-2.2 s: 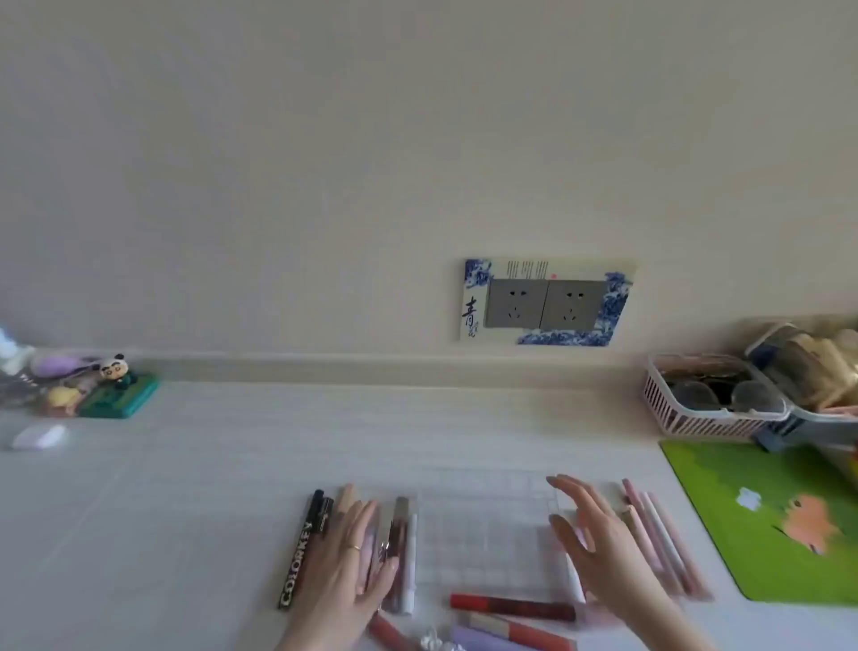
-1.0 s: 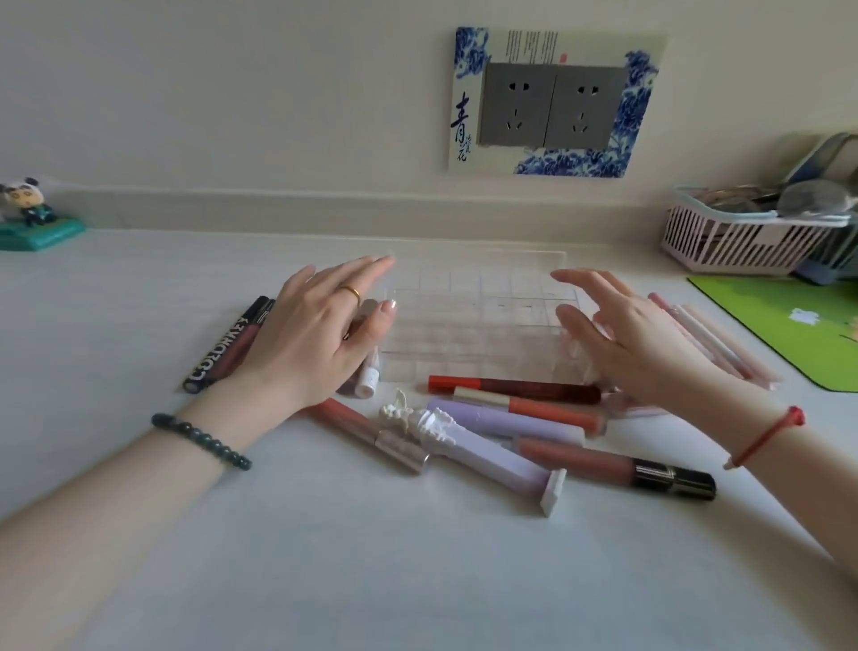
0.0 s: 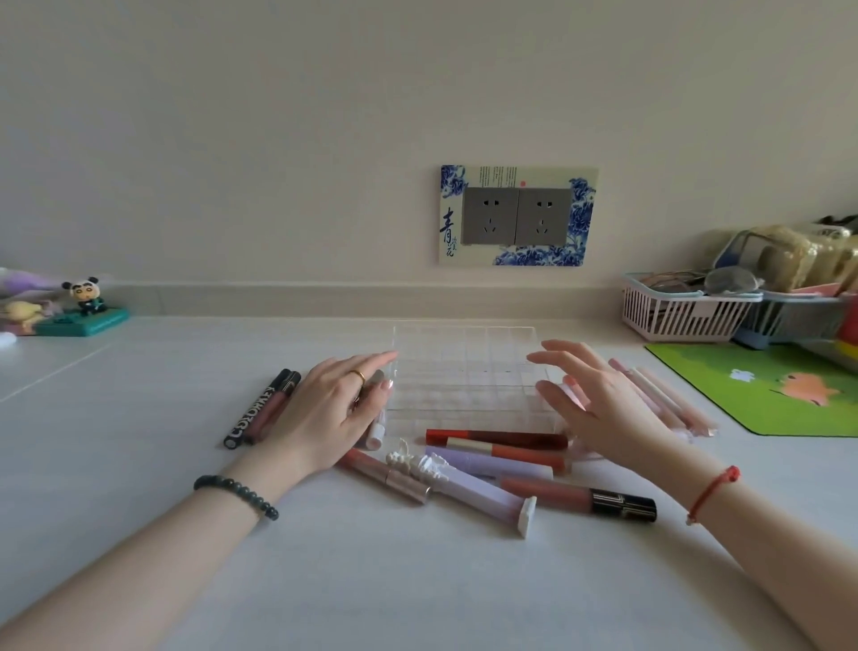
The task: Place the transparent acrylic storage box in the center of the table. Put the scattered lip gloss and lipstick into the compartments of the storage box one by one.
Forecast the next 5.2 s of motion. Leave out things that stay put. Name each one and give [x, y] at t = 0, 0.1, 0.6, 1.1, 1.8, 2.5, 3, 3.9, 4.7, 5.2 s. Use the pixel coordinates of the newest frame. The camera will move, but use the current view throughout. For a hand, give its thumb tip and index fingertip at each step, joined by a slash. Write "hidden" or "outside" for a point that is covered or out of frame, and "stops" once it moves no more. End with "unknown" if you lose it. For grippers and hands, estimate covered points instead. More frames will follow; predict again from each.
red lip gloss tube: [496, 438] [496, 438] [496, 438] [486, 434] [427, 258] [406, 292] [404, 308] [406, 309] [399, 304] [399, 304]
left hand: [395, 379]/[399, 350] [398, 381]/[405, 353] [420, 397]/[429, 396] [425, 407]/[429, 410] [422, 267]/[424, 258] [408, 297]/[411, 290] [408, 312]/[407, 303] [402, 303]/[401, 300] [270, 385]/[264, 381] [265, 394]/[262, 389]
right hand: [537, 383]/[523, 357] [529, 380]/[517, 358] [503, 417]/[494, 415] [505, 426]/[498, 414] [433, 280]/[427, 274] [406, 304]/[406, 306] [402, 317]/[401, 321] [407, 321]/[413, 312] [342, 346]/[346, 345] [344, 352]/[349, 351]

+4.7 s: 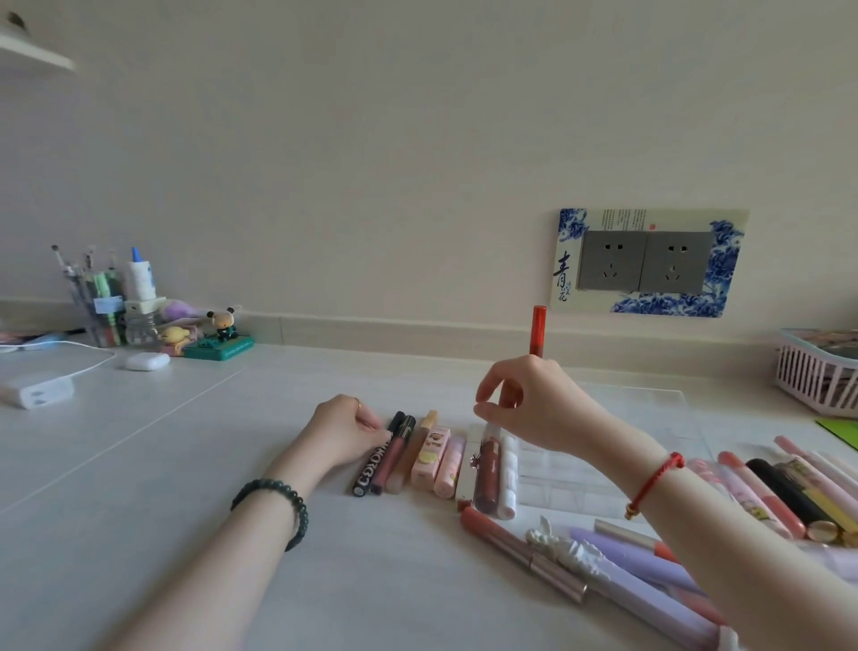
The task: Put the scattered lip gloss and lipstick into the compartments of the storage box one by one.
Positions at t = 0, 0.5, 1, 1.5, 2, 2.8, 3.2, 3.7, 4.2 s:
black COLORKEY tube: [378, 455] [368, 459] [478, 370] [576, 346] [575, 345] [562, 365] stops
left hand: [390, 430]/[382, 424] [385, 439]/[381, 433] [471, 361]/[475, 342] [564, 336]/[562, 316] [485, 354]/[488, 344] [437, 363]/[439, 354] [403, 395]/[405, 389] [441, 393]/[428, 394] [431, 405]/[427, 412]
right hand: [473, 401]/[476, 399] [475, 407]/[478, 406] [498, 356]/[494, 358] [558, 326]/[561, 324] [571, 330]/[568, 325] [562, 351]/[559, 346] [563, 354]/[563, 345] [609, 323]/[610, 328] [625, 313]/[621, 316]

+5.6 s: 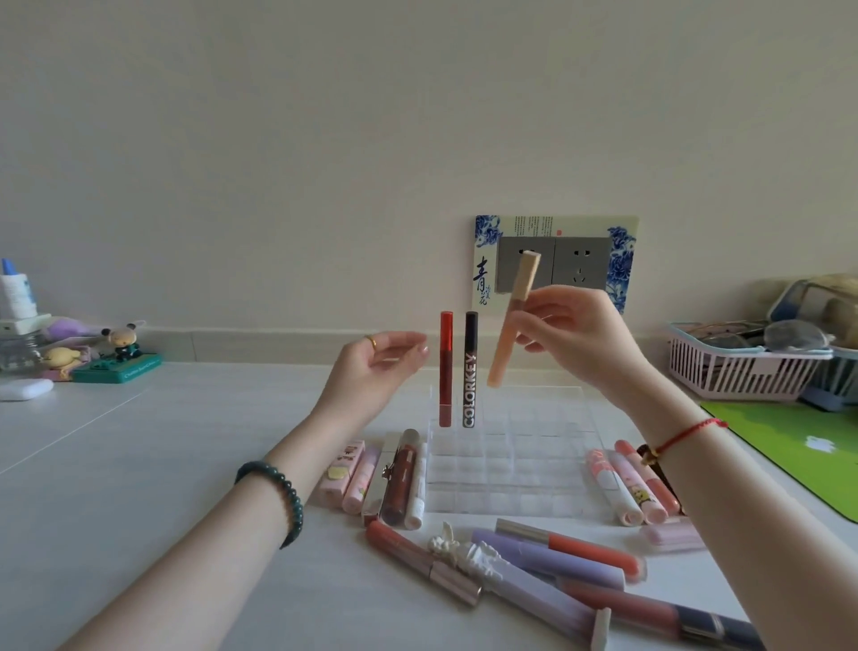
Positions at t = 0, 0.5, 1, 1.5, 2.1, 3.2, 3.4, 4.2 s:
peach lip gloss with beige cap: [513, 319] [501, 368] [494, 371] [494, 372] [512, 394] stops
rose lip gloss with black and gold cap: [660, 615] [660, 615] [660, 615] [660, 615] [660, 615] [646, 588] [652, 525] [456, 348]
left hand: [427, 344]/[430, 335] [429, 408]/[420, 381] [434, 414]/[429, 391] [435, 415]/[431, 396] [435, 417]/[433, 398] [560, 538]/[558, 517] [569, 533]/[579, 508] [464, 367]/[466, 365]
right hand: [512, 316]/[506, 309] [507, 363]/[496, 358] [502, 368]/[488, 359] [501, 368]/[492, 356] [553, 327]/[546, 311] [666, 617]/[674, 605] [661, 555]/[650, 526] [451, 339]/[454, 327]

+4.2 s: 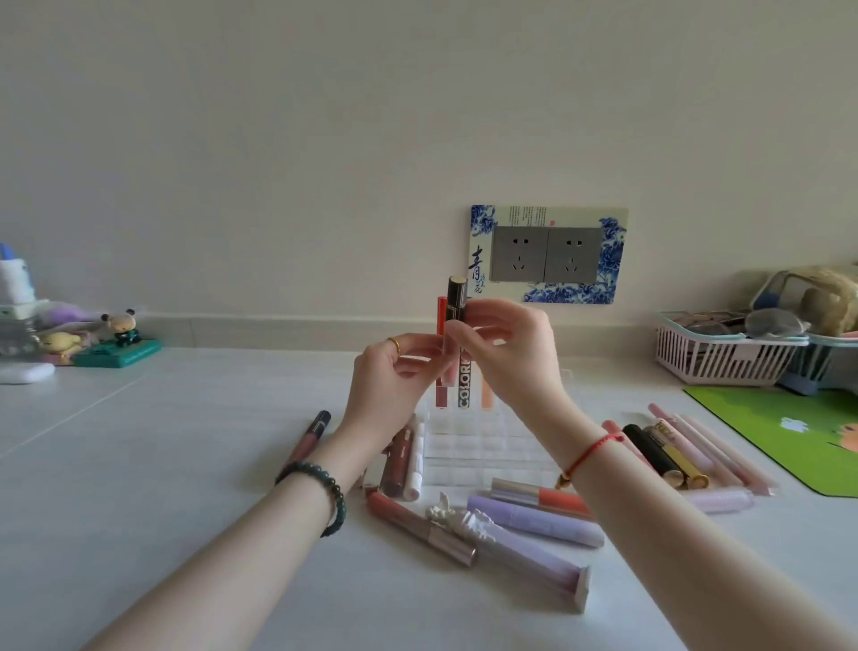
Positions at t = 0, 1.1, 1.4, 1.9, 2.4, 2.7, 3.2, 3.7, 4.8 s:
rose lip gloss with black and gold cap: [453, 330] [441, 377] stops
lilac lip gloss with white figurine cap: [513, 550] [513, 550] [513, 550] [513, 550] [513, 550] [507, 544] [536, 432] [530, 412] [515, 352]
left hand: [461, 349]/[463, 346] [444, 382]/[445, 378] [441, 382]/[444, 378] [437, 383]/[437, 374] [488, 480]/[489, 472] [506, 556]/[521, 516] [500, 421]/[476, 366] [542, 402]/[518, 387] [375, 394]/[381, 390]
right hand: [449, 323]/[451, 311] [435, 369]/[441, 359] [437, 373]/[440, 363] [445, 364]/[455, 346] [489, 487]/[489, 476] [502, 558]/[522, 553] [537, 451]/[549, 449] [522, 437]/[529, 427] [509, 365]/[507, 359]

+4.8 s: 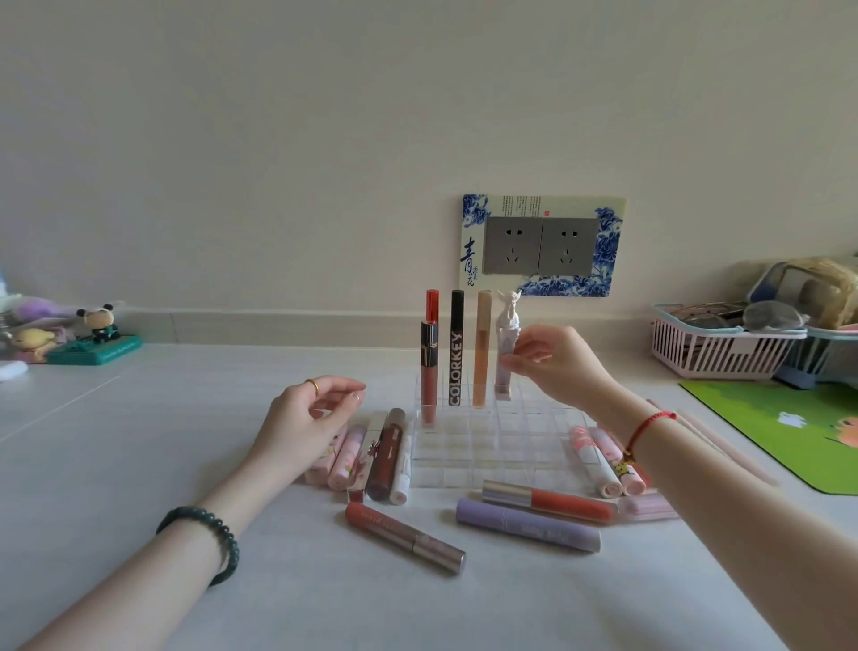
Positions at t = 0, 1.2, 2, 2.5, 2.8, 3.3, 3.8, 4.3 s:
pink lip gloss with bear charm: [691, 442] [691, 442] [691, 442] [694, 436] [696, 436] [712, 442] [655, 337] [595, 307]
left hand: [361, 391]/[366, 387] [433, 434]/[418, 399] [438, 454]/[424, 402] [438, 452]/[427, 404] [437, 451]/[425, 401] stops
right hand: [501, 360]/[498, 354] [535, 357]/[537, 342] [694, 441]/[695, 443] [698, 443]/[709, 457] [688, 438]/[728, 456] [698, 426]/[734, 448] [679, 359]/[647, 371] [560, 339]/[556, 331]

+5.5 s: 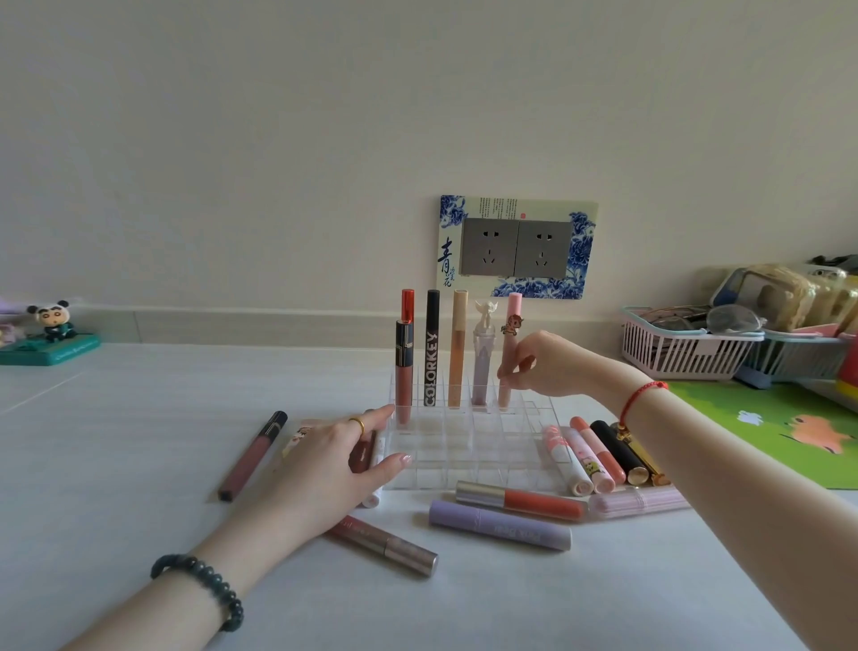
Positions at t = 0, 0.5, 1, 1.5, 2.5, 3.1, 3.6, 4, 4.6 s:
slim lip gloss with white cap: [690, 439] [690, 439] [690, 439] [690, 439] [680, 435] [677, 356] [569, 322] [544, 349] [538, 359]
right hand: [501, 376]/[501, 372] [496, 372]/[497, 364] [500, 378]/[499, 367] [568, 344]/[564, 334] [685, 441]/[698, 446] [645, 360]/[639, 399] [548, 330]/[547, 328] [532, 355]/[529, 353] [524, 364]/[527, 363]

